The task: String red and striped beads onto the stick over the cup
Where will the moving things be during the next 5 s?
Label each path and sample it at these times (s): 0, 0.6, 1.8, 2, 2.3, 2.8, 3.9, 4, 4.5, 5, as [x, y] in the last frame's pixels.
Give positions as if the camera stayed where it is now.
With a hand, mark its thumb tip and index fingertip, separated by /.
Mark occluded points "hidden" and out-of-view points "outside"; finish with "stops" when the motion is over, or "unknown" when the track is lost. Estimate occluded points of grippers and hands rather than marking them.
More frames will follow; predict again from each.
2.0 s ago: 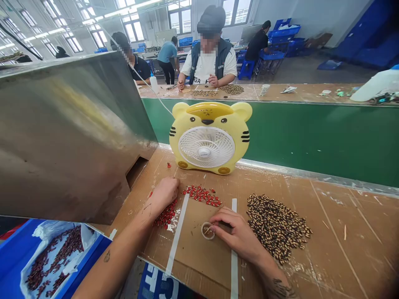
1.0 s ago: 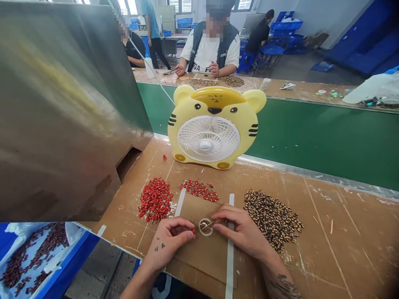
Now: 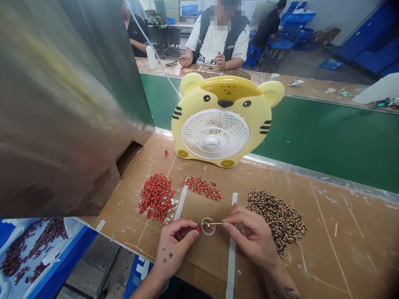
thin wooden stick: [216, 223] [212, 231] [209, 224] stops
small red bead: [198, 229] [201, 230] [188, 234] [186, 236] [184, 237] [183, 238] [210, 232] [211, 232] [213, 234] [214, 236]
left hand: [197, 231]/[198, 228] [200, 233]/[201, 231] [186, 236]/[186, 232] [184, 238]/[183, 232] [182, 239]/[182, 233] [180, 241]/[183, 234] [207, 233]/[211, 231] [208, 233]/[212, 231] [212, 234]/[217, 231] [212, 236]/[214, 236]
right hand: [226, 225]/[224, 226] [223, 230]/[220, 232] [216, 226]/[216, 226] [230, 214]/[229, 211] [251, 211]/[251, 206] [249, 212]/[251, 211] [218, 234]/[216, 224] [218, 235]/[215, 226] [221, 237]/[215, 231] [222, 239]/[220, 236]

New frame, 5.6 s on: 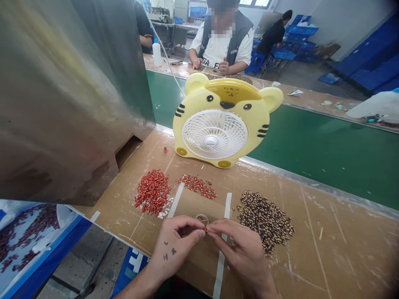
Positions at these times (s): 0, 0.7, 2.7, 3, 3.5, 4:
left hand: [202, 232]/[205, 231] [179, 182]/[184, 182] [191, 227]/[192, 222] [186, 222]/[190, 220] [190, 225]/[192, 223] [189, 225]/[191, 223]
right hand: [214, 233]/[211, 230] [222, 224]/[218, 220] unknown

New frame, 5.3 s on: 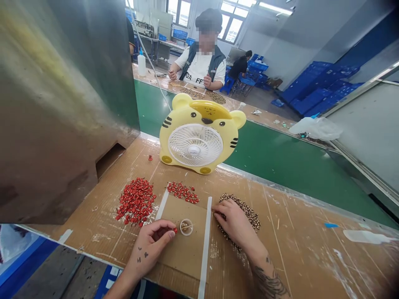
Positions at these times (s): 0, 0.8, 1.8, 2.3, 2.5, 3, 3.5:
small red bead: [175, 231] [177, 231] [180, 232] [178, 230] [178, 229] [177, 227] [176, 219]
black and gold striped bead: hidden [191, 232] hidden hidden hidden [179, 226] [177, 218]
right hand: [217, 211]/[212, 214] [194, 233]/[191, 235] unknown

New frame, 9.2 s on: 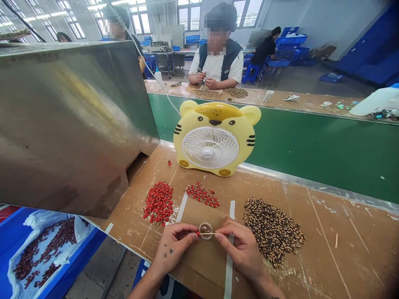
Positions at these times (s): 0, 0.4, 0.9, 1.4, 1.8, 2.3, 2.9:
small red bead: [198, 234] [196, 232] [195, 232] [194, 232] [195, 232] [200, 241] [202, 244]
left hand: [198, 234]/[198, 232] [196, 234]/[196, 231] [194, 234]/[194, 231] [194, 235]/[195, 230] [194, 235]/[195, 230] [198, 242]/[200, 238] [200, 247]/[204, 245]
right hand: [218, 235]/[216, 238] [218, 232]/[220, 235] [250, 215]/[243, 218] [249, 217]/[246, 222] [243, 217]/[241, 222] [209, 245]/[213, 245] [205, 250]/[202, 249]

